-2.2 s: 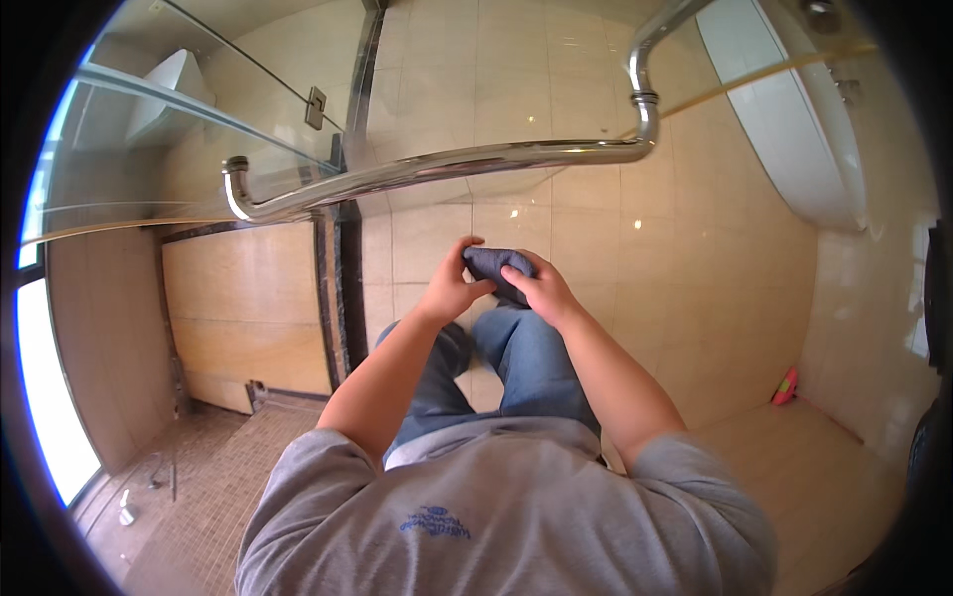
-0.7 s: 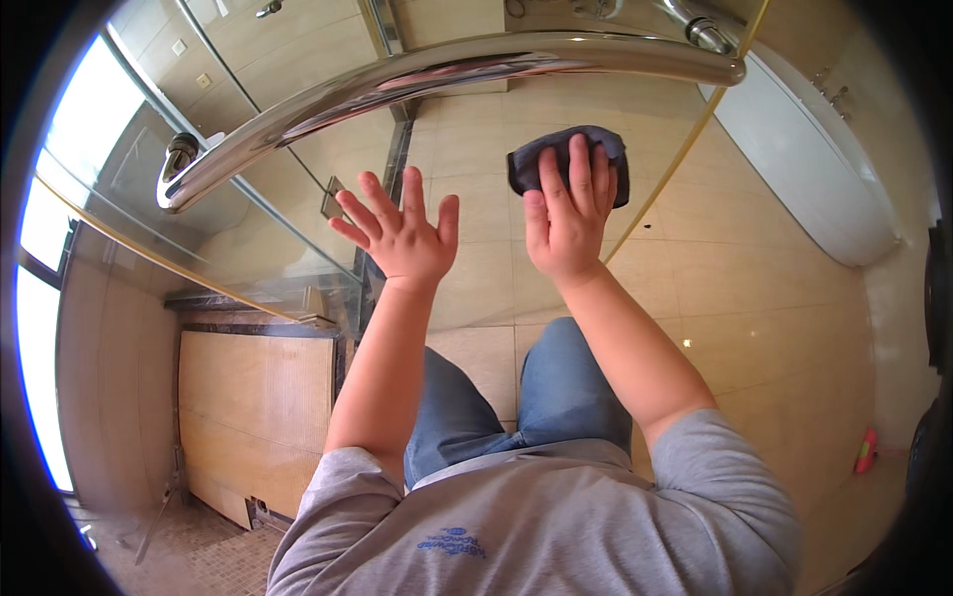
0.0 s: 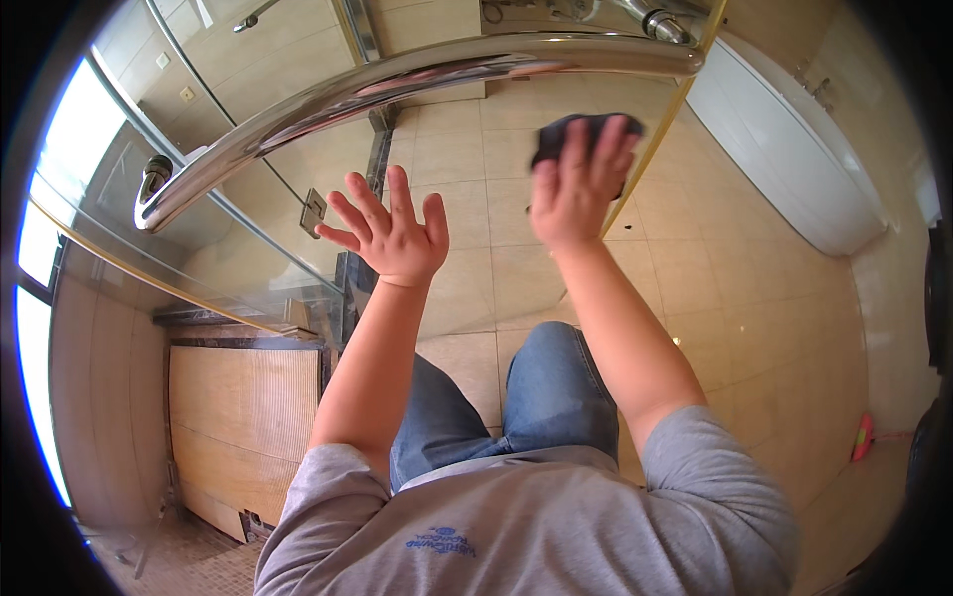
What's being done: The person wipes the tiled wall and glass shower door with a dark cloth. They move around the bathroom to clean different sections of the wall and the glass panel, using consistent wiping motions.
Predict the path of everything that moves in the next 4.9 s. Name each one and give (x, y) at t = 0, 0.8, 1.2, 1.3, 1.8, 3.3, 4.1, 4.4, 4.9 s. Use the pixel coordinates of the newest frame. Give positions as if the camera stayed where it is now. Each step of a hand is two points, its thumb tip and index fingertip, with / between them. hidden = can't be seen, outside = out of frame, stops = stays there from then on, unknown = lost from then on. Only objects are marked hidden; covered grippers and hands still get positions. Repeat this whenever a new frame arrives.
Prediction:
dark cleaning cloth: (587, 146) (565, 168) (588, 174) (601, 172) (614, 174) (526, 165) (525, 167) (533, 157) (570, 141)
left hand: (430, 198)/(391, 164) (430, 198)/(395, 165) (431, 215)/(398, 183) (436, 217)/(401, 186) (441, 229)/(405, 201) (443, 225)/(412, 197) (369, 209)/(309, 189) (371, 210)/(315, 188) unknown
right hand: (533, 168)/(560, 125) (513, 177)/(552, 140) (542, 195)/(572, 156) (554, 186)/(596, 154) (573, 187)/(610, 157) (482, 188)/(509, 144) (487, 190)/(507, 145) (470, 170)/(513, 129) (521, 153)/(571, 114)

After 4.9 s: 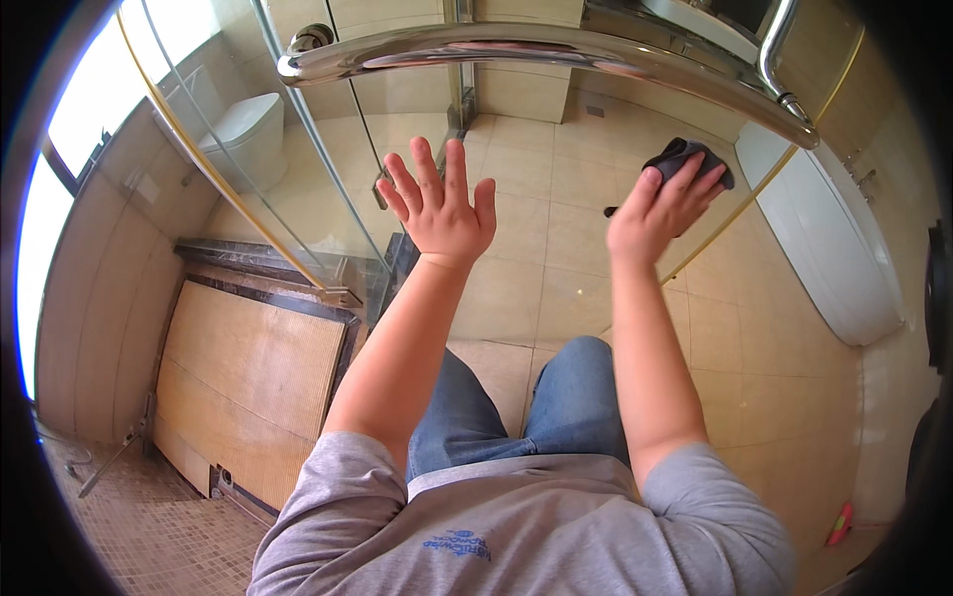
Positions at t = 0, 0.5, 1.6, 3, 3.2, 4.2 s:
dark cleaning cloth: (686, 170) (660, 182) (584, 218) (630, 230) (591, 242) (614, 197)
right hand: (644, 169)/(690, 148) (608, 189)/(647, 159) (546, 239)/(556, 211) (585, 244)/(616, 222) (548, 249)/(581, 230) (575, 221)/(593, 187)

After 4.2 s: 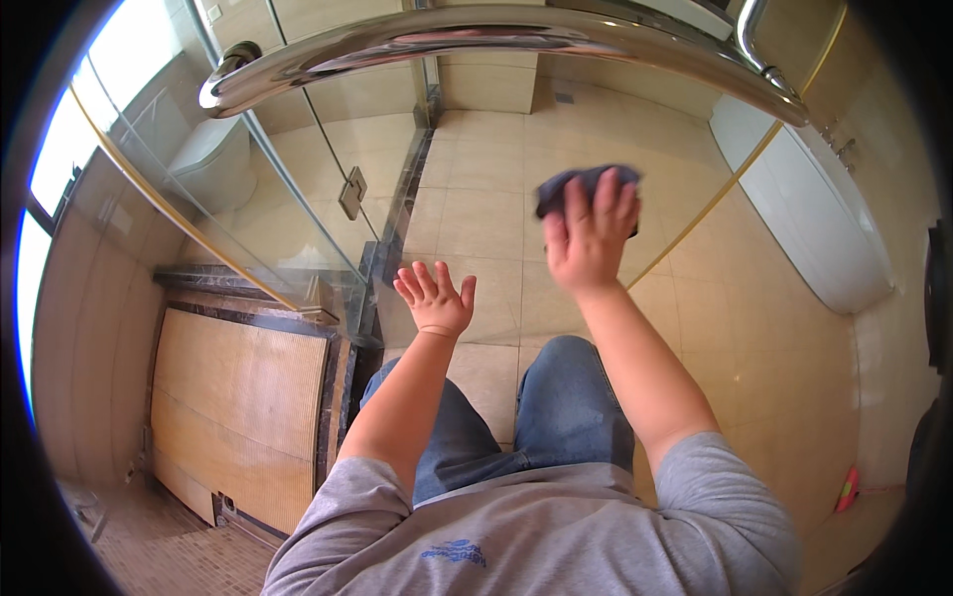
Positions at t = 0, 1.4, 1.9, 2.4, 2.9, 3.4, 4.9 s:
dark cleaning cloth: (588, 192) (596, 162) (437, 196) (399, 202) (452, 199) (444, 192) (443, 250)
left hand: (470, 278)/(436, 262) (410, 216)/(375, 182) (393, 247)/(363, 219) (436, 209)/(373, 180) (497, 219)/(466, 180) (485, 206)/(446, 175) (477, 258)/(440, 231)
right hand: (547, 221)/(565, 183) (535, 173)/(592, 138) (399, 258)/(403, 191) (548, 190)/(564, 147) stops

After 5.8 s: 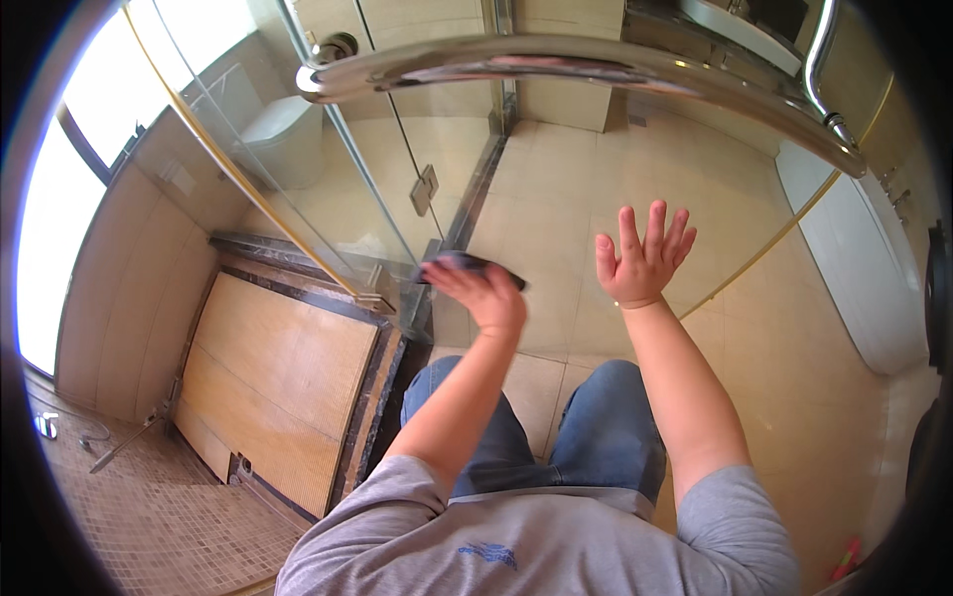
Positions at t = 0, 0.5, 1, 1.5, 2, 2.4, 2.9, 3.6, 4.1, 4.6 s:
dark cleaning cloth: (471, 270) (416, 186) (354, 188) (325, 182) (353, 187) (417, 186) (431, 209) (406, 232) (425, 253) (452, 270)
left hand: (507, 267)/(457, 252) (477, 190)/(414, 157) (407, 185)/(347, 161) (373, 171)/(318, 152) (402, 189)/(358, 159) (463, 204)/(423, 165) (474, 221)/(429, 186) (442, 233)/(390, 212) (450, 254)/(400, 237) (450, 259)/(409, 273)
right hand: (604, 236)/(623, 202) (617, 235)/(640, 204) (498, 179)/(501, 133) (503, 177)/(508, 128) unknown

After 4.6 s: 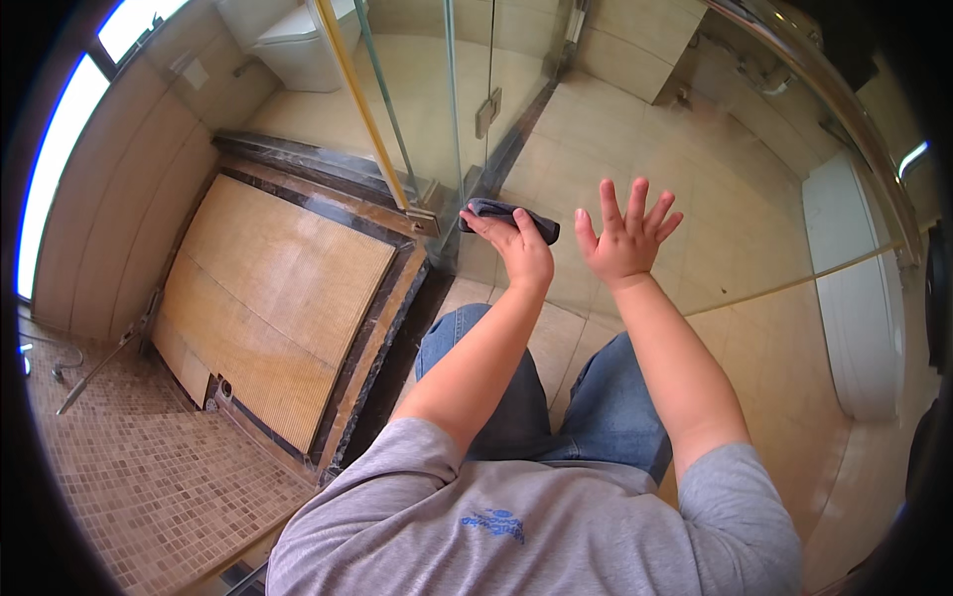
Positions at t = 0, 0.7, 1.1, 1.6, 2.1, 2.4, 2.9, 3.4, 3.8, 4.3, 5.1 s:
dark cleaning cloth: (509, 219) (546, 261) (536, 313) (568, 459) (687, 521) (635, 570) outside outside outside outside (176, 537)
glass shower door with chrome handle: (737, 104) (737, 104) (737, 104) (788, 172) (885, 251) hidden (872, 493) hidden hidden (134, 454) (134, 454)
left hand: (512, 209)/(460, 212) (556, 246)/(543, 244) (533, 300)/(539, 288) (575, 443)/(573, 413) (702, 514)/(684, 467) (645, 569)/(617, 539) outside outside outside outside outside/(96, 456)

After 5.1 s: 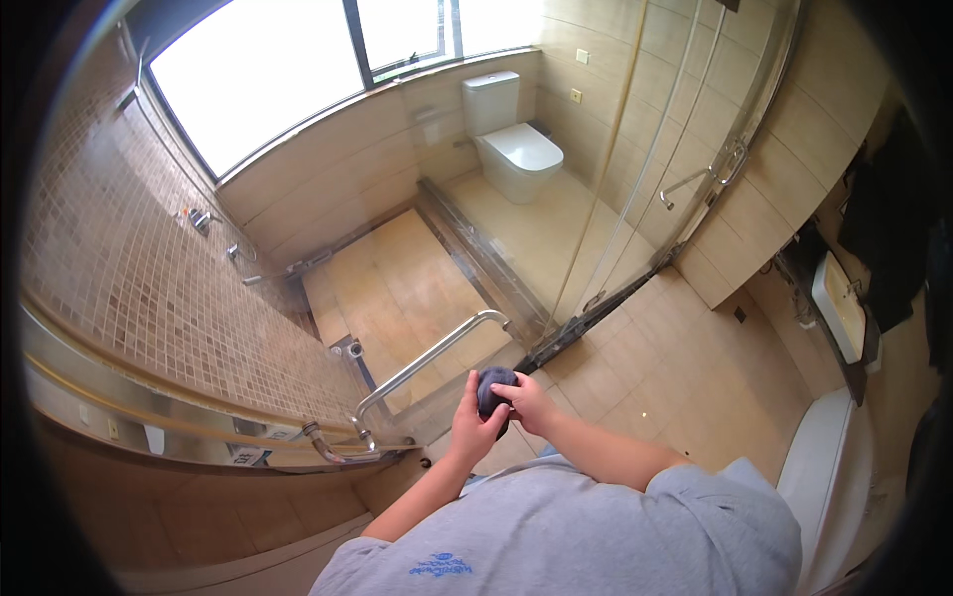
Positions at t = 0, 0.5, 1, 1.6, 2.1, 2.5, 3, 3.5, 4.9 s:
dark cleaning cloth: (496, 392) (571, 327) (659, 217) (628, 109) (603, 123) (664, 91) (665, 97) (619, 137) (649, 148)
left hand: (501, 402)/(473, 369) (572, 324)/(564, 311) (624, 214)/(614, 169) (591, 176)/(573, 138) (581, 167)/(565, 131) (585, 162)/(574, 127) (564, 192)/(554, 160) (549, 224)/(531, 196) (546, 224)/(535, 201)
right hand: (494, 385)/(491, 379) (580, 314)/(578, 298) (673, 211)/(652, 194) (616, 127)/(634, 89) (584, 147)/(589, 110) (639, 107)/(649, 79) (646, 116)/(657, 88) (607, 161)/(613, 129) (631, 164)/(648, 139)

